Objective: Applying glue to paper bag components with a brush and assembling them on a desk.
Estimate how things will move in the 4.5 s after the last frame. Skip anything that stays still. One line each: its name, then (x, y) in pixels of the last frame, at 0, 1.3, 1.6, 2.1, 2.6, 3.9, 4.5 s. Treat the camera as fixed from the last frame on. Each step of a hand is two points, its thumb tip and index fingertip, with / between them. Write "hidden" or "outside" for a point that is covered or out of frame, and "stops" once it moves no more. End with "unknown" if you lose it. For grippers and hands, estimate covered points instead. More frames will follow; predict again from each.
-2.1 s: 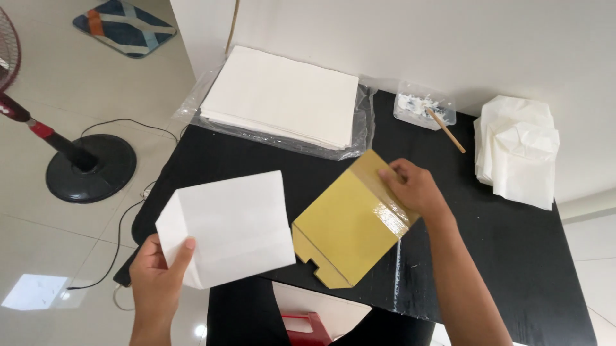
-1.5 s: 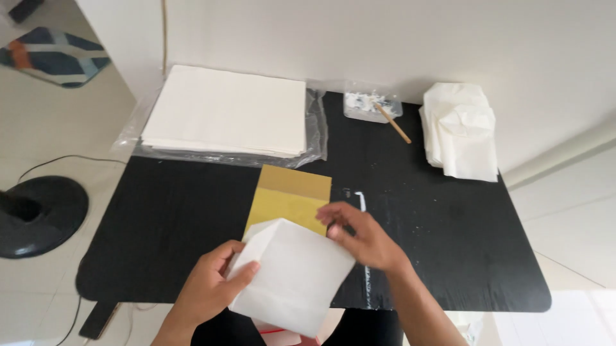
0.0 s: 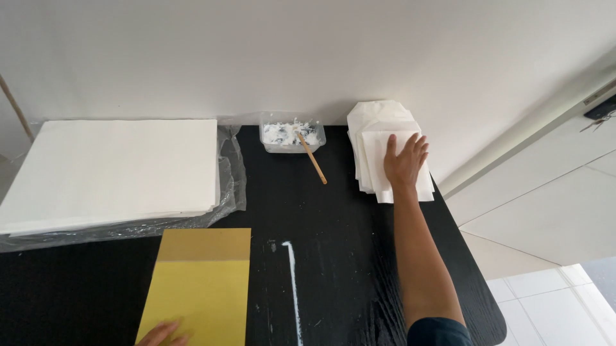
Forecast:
yellow cardboard template: (197, 290) outside (192, 313) (204, 276) (204, 270) stops
white paper sheet: (117, 171) (117, 171) (117, 171) (117, 171) (117, 171) (107, 162) (89, 176)
left hand: outside/(188, 331) outside/(174, 326) (203, 313)/(179, 268) (206, 272)/(182, 236) (160, 213)/(150, 186) (133, 200)/(138, 191) (79, 234)/(72, 241)
right hand: (394, 137)/(419, 135) outside/(220, 327) outside/(210, 336) outside/(209, 328) (218, 345)/(206, 323) (216, 344)/(210, 318) (213, 345)/(211, 319)

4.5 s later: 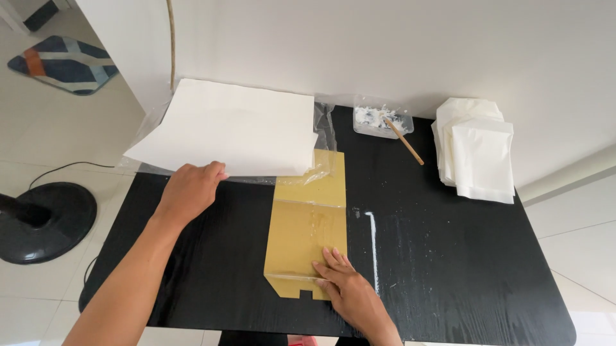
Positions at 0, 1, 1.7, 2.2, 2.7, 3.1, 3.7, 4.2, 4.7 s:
white paper sheet: (231, 130) (207, 260) (253, 267) (259, 263) stops
left hand: (221, 174)/(215, 178) (191, 329)/(185, 338) (269, 314)/(252, 264) (284, 318)/(256, 262) (289, 319)/(256, 262) stops
right hand: (318, 281)/(313, 262) (339, 249)/(330, 232) (319, 288)/(311, 266) (320, 289)/(312, 266) (321, 289)/(311, 267) (322, 290)/(311, 268) (324, 290)/(312, 267) stops

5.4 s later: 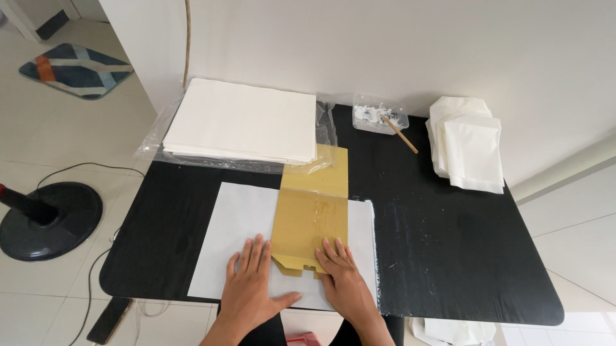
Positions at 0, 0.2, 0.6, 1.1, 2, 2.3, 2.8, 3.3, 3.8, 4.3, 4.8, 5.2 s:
yellow cardboard template: (312, 210) (313, 210) (313, 211) (315, 181) stops
white paper sheet: (270, 245) (270, 245) (270, 245) (270, 245) (264, 242) (293, 247) (312, 250) stops
left hand: (300, 295)/(266, 242) (303, 302)/(267, 243) (301, 303)/(275, 245) (300, 305)/(275, 245) (243, 269)/(199, 228) (221, 226)/(254, 215) (315, 222)/(288, 205) (318, 236)/(296, 211) (313, 238)/(295, 217) (290, 332)/(278, 277) (275, 286)/(283, 263) (322, 262)/(326, 212)
right hand: (322, 272)/(317, 248) (310, 278)/(317, 247) (312, 276)/(319, 248) (312, 275)/(319, 247) (310, 274)/(319, 247) (311, 275)/(319, 248) (319, 284)/(322, 245) (334, 261)/(339, 236) (322, 232)/(325, 213) stops

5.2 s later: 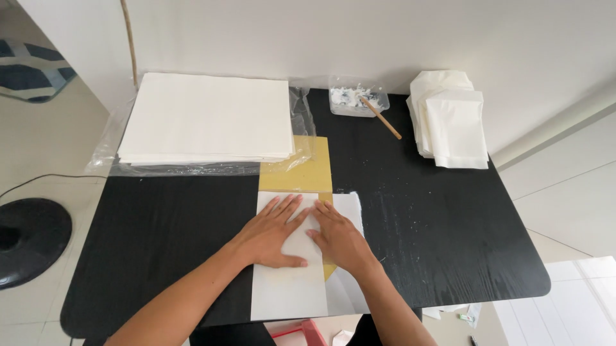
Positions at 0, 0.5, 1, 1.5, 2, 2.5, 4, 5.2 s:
white paper sheet: (298, 256) (300, 249) (297, 248) (296, 255) (295, 255) (296, 253) (305, 255) (282, 218)
left hand: (310, 271)/(309, 213) (309, 263)/(309, 206) (310, 258)/(309, 205) (311, 263)/(307, 209) (327, 253)/(315, 212) (323, 271)/(315, 209) (310, 279)/(313, 201) (309, 246)/(339, 210)
right hand: (309, 233)/(310, 209) (315, 217)/(339, 184) (329, 215)/(337, 192) (315, 227)/(322, 202) (314, 236)/(318, 211) (328, 266)/(328, 239) (361, 294)/(370, 270) (378, 120)/(385, 110)

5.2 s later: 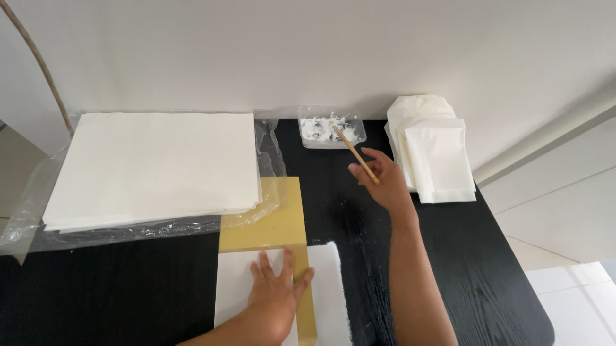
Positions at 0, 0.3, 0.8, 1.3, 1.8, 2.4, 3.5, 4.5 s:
wooden glue brush: (357, 156) (379, 127) (361, 130) (355, 130) (381, 126) (401, 199) (396, 205) (404, 207)
left hand: (276, 329)/(313, 274) (306, 328)/(316, 268) (304, 314)/(311, 266) (309, 315)/(311, 266) (296, 332)/(311, 270) outside/(314, 270) stops
right hand: (351, 167)/(359, 152) (383, 122)/(376, 122) (361, 124)/(355, 128) (355, 128)/(349, 127) (385, 121)/(377, 123) (401, 188)/(388, 186) (393, 201)/(384, 190) (406, 201)/(390, 194)

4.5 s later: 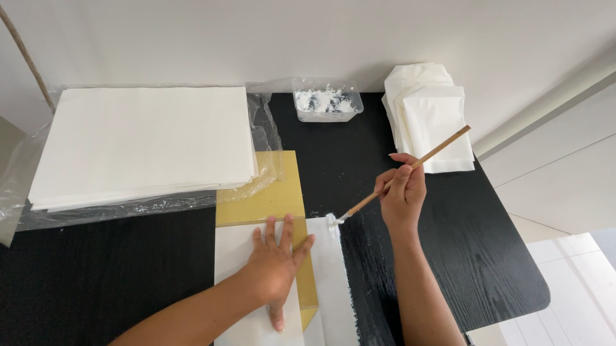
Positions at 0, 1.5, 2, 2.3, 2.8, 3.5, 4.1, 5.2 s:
wooden glue brush: (404, 173) (406, 180) (412, 199) (410, 227) (418, 231) (416, 229) (418, 236) (404, 236)
left hand: (275, 327)/(314, 239) (283, 330)/(316, 239) (281, 330)/(317, 242) (276, 338)/(322, 240) (270, 306)/(323, 244) (270, 310)/(323, 242) (272, 328)/(322, 242) (272, 334)/(321, 241)
right hand: (407, 164)/(391, 158) (406, 177)/(383, 173) (382, 203)/(384, 185) (380, 224)/(379, 224) (388, 223)/(386, 226) (392, 231)/(387, 235) (388, 236)/(383, 241) (380, 241)/(375, 243)

